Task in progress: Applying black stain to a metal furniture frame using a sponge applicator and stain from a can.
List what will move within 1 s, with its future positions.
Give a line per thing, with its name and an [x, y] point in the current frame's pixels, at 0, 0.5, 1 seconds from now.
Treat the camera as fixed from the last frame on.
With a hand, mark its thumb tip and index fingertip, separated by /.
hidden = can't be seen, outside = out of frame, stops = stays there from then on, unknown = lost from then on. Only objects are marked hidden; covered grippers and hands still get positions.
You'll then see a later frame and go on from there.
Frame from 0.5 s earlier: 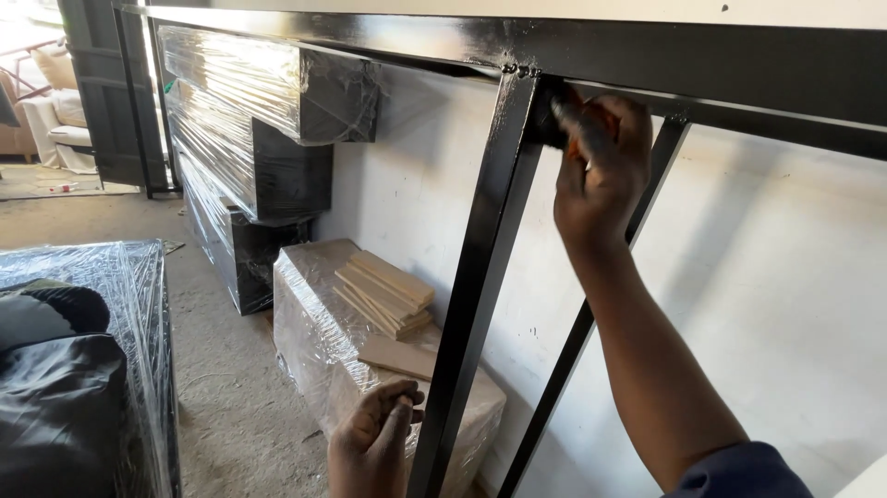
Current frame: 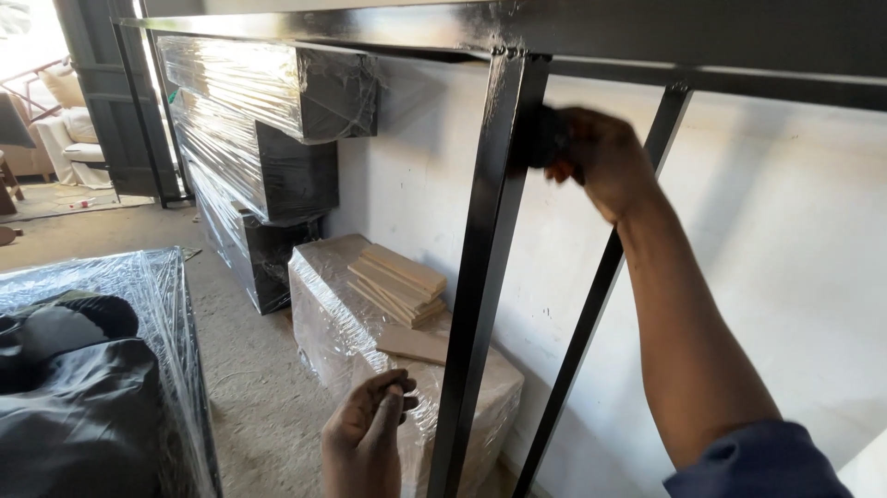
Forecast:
black-stained orange sponge: [552, 142] [496, 347] [578, 137]
left hand: [393, 389]/[407, 375] [426, 401]/[440, 389] [420, 393]/[432, 379]
right hand: [548, 154]/[540, 128] [502, 340]/[489, 334] [579, 135]/[583, 98]

